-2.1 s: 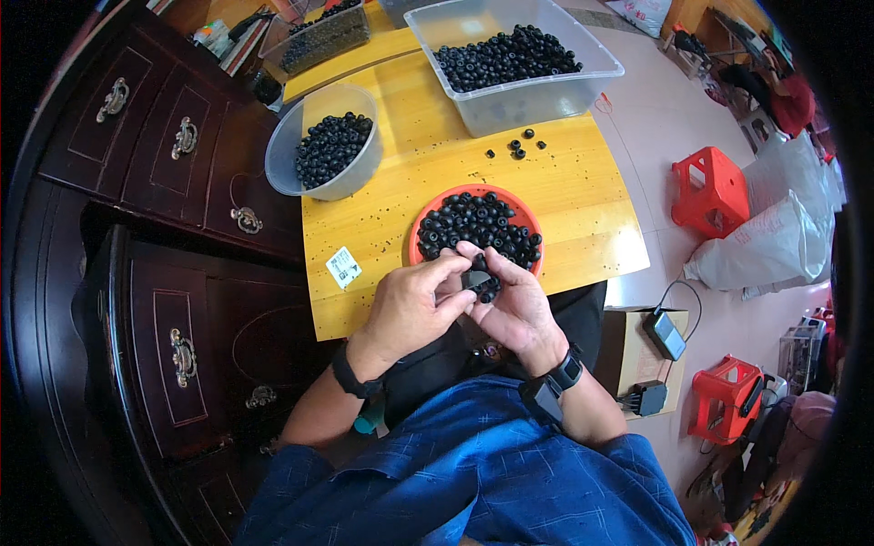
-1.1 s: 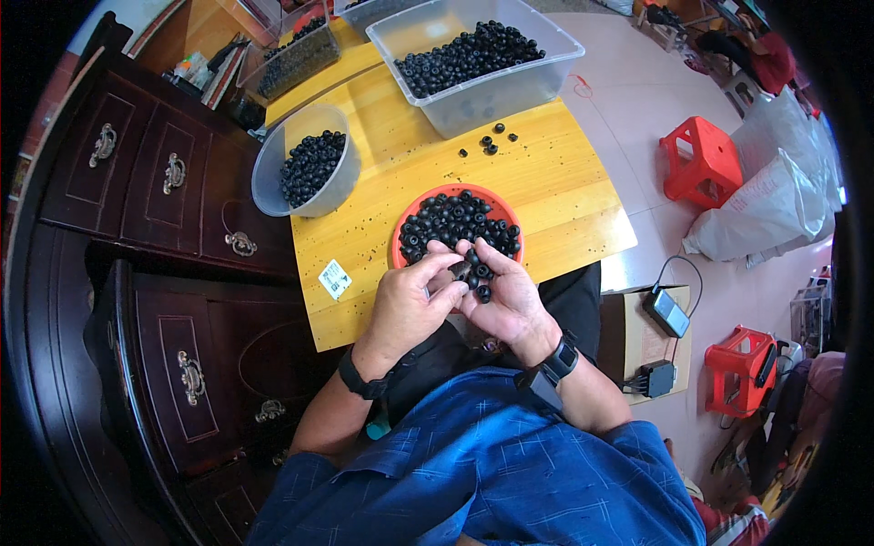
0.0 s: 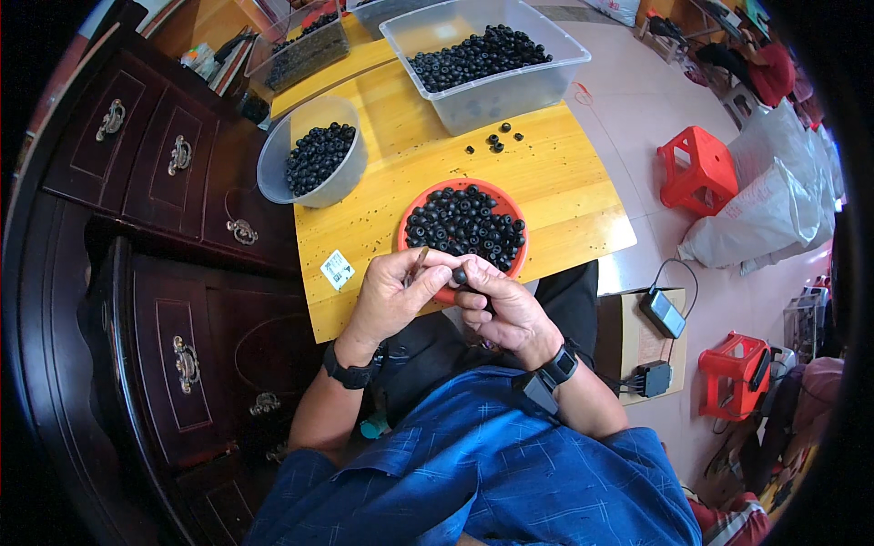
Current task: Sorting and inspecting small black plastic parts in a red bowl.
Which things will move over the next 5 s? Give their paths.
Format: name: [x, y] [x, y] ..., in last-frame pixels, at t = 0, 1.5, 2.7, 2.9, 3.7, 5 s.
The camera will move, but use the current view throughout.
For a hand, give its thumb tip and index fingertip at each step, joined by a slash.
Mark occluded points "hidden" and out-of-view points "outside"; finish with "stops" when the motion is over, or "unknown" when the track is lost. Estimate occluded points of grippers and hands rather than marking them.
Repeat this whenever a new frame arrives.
small metal trimming blade: [419, 259] [452, 264] [332, 148] [382, 202] [425, 258] [452, 266]
handful of black plastic parts: [486, 306] hidden [473, 296] [472, 292] [475, 306] [483, 304]
left hand: [452, 272]/[456, 268] [469, 288]/[436, 281] [347, 166]/[322, 147] [392, 226]/[380, 202] [449, 272]/[459, 257] [470, 288]/[434, 278]
right hand: [473, 260]/[459, 266] [473, 262]/[460, 263] [480, 259]/[450, 263] [481, 251]/[444, 253] [467, 268]/[448, 263] [468, 267]/[467, 271]

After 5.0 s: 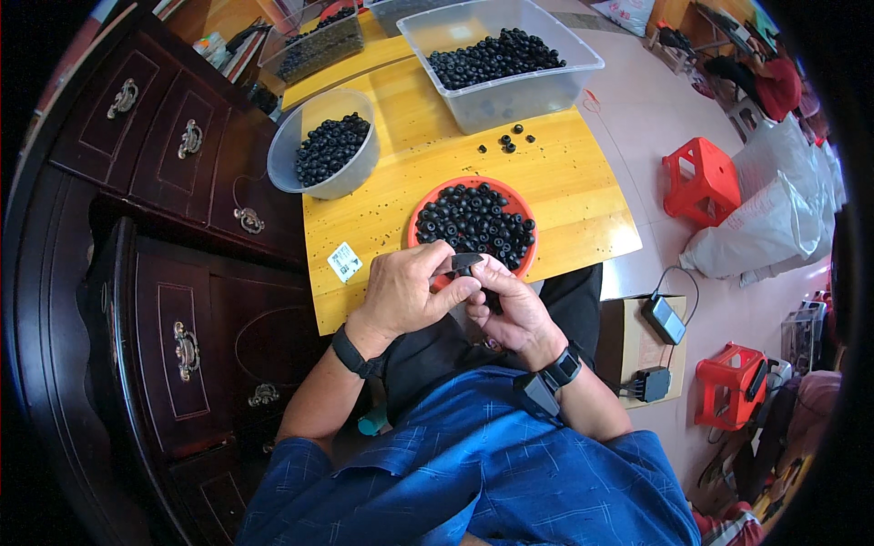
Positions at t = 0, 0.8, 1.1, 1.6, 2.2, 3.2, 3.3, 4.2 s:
small metal trimming blade: [463, 261] [454, 271] [416, 217] [453, 256] [467, 272] [464, 291] [463, 293] [473, 267]
small black plastic part: hidden hidden hidden [475, 283] [472, 272] [476, 265] [476, 265] [471, 277]
left hand: [480, 283]/[444, 272] [467, 283]/[468, 263] [415, 235]/[402, 221] [448, 276]/[449, 250] [465, 281]/[465, 264] [467, 275]/[478, 254] [463, 280]/[473, 260] [490, 289]/[451, 275]
right hand: [478, 263]/[477, 268] [479, 266]/[474, 272] [488, 262]/[465, 268] [494, 250]/[455, 257] [484, 260]/[473, 263] [491, 260]/[481, 256] [492, 260]/[482, 255] [487, 269]/[479, 267]

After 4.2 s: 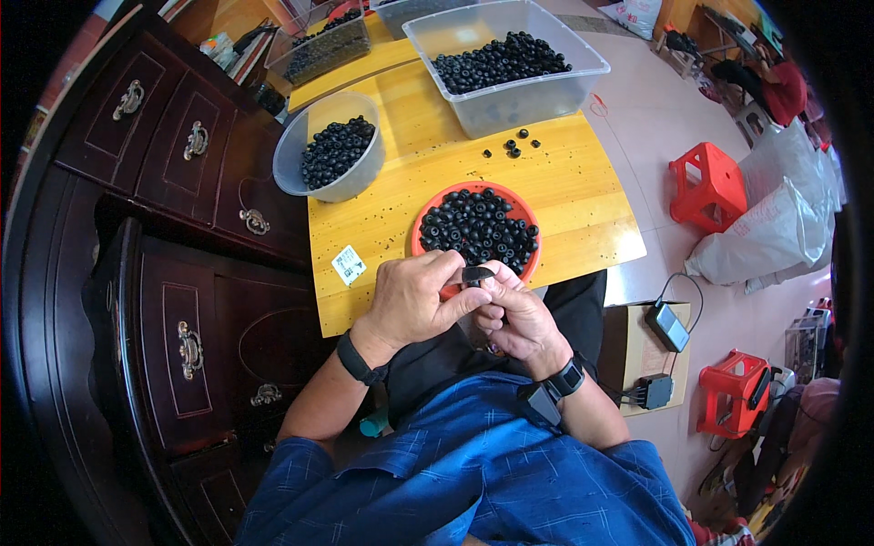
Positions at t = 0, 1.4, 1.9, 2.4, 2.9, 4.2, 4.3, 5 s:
small metal trimming blade: [475, 273] [475, 275] [461, 277] [405, 209] [484, 287] [477, 280] stops
left hand: [491, 295]/[454, 281] [492, 298]/[450, 287] [474, 288]/[469, 273] [409, 228]/[396, 201] [477, 299]/[479, 278] [493, 303]/[462, 282] [493, 304]/[461, 283] [491, 294]/[455, 279]
right hand: [490, 275]/[482, 273] [492, 278]/[485, 275] [486, 270]/[482, 273] [494, 254]/[467, 252] [502, 254]/[468, 253] [493, 278]/[484, 279] [493, 280]/[484, 280] [495, 272]/[485, 274]

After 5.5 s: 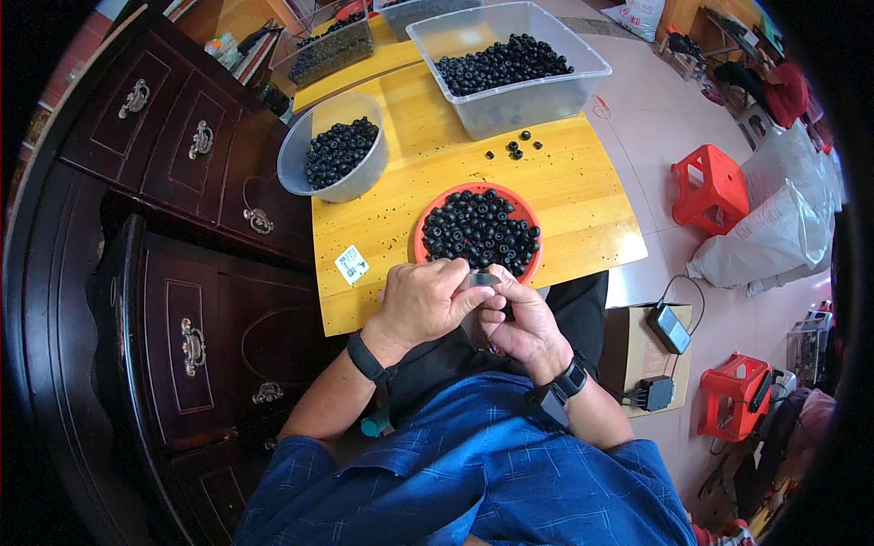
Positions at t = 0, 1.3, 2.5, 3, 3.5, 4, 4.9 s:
small metal trimming blade: [481, 278] [506, 304] [461, 282] [480, 272] [484, 280] [482, 274] [446, 287]
handful of black plastic parts: [507, 313] hidden [488, 276] [484, 283] [484, 283] [483, 284] hidden
left hand: [491, 292]/[457, 285] [501, 325]/[502, 300] [482, 287]/[466, 273] [497, 298]/[463, 280] [498, 300]/[463, 283] [499, 297]/[462, 282] [474, 294]/[472, 292]
right hand: [498, 268]/[497, 273] [513, 253]/[471, 260] [507, 268]/[484, 267] [500, 270]/[490, 274] [502, 268]/[489, 275] [498, 272]/[488, 276] [483, 282]/[484, 290]

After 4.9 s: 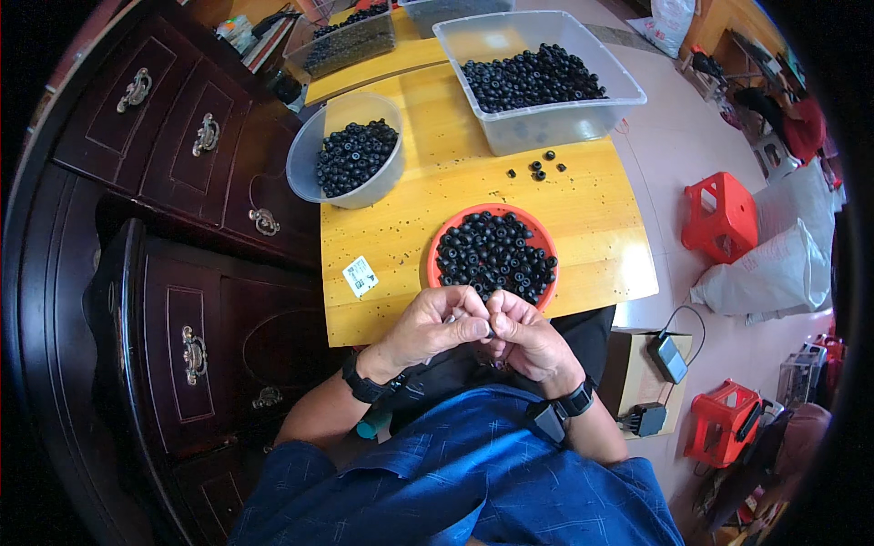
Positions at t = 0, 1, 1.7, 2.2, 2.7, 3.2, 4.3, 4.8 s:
small metal trimming blade: [462, 318] [433, 266] [451, 279] [451, 285] [444, 282] [441, 281] [438, 287] [419, 278]
left hand: [490, 328]/[487, 324] [437, 283]/[426, 278] [453, 297]/[439, 297] [455, 301]/[439, 300] [452, 298]/[435, 301] [449, 298]/[434, 298] [446, 304]/[430, 302] [429, 297]/[419, 296]
right hand: [498, 315]/[497, 320] [502, 300]/[531, 254] [473, 303]/[494, 259] [477, 304]/[499, 259] [475, 303]/[493, 261] [478, 278]/[490, 261] [470, 272]/[481, 247] [493, 239]/[490, 244]

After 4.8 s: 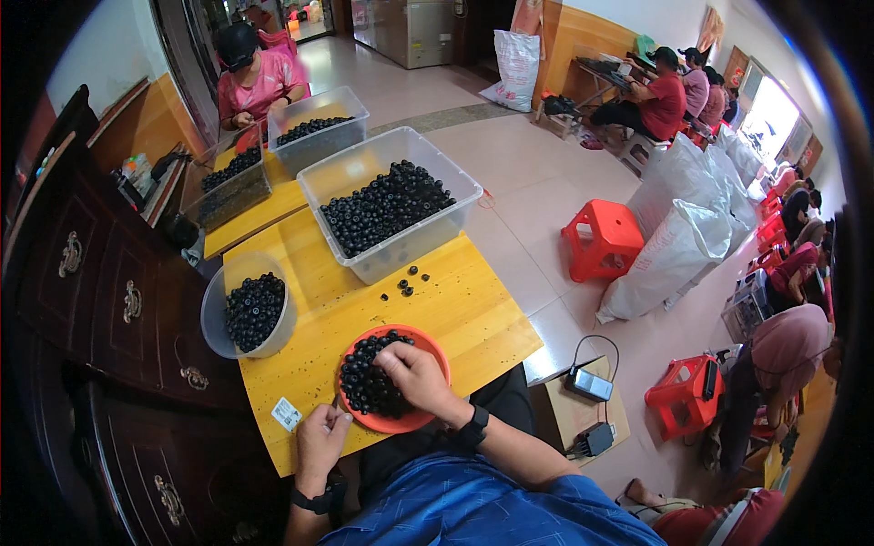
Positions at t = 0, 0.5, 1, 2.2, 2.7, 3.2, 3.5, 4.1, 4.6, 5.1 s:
small metal trimming blade: [336, 403] [399, 397] [394, 403] [383, 408] [385, 401] [387, 411] [377, 392] [392, 387] stops
handful of black plastic parts: hidden [408, 403] [406, 417] [414, 428] [418, 420] [423, 412] stops
left hand: [349, 417]/[341, 417] [408, 415]/[392, 399] [402, 416]/[387, 398] [386, 408]/[380, 396] [394, 409]/[381, 397] [387, 401]/[385, 385] [389, 404]/[376, 395] [406, 403]/[384, 398] stops
right hand: [381, 358]/[381, 361] [402, 368]/[380, 377] [395, 377]/[360, 391] [391, 390]/[378, 396] [393, 391]/[389, 398] [401, 380]/[391, 384] [411, 375]/[401, 383] stops

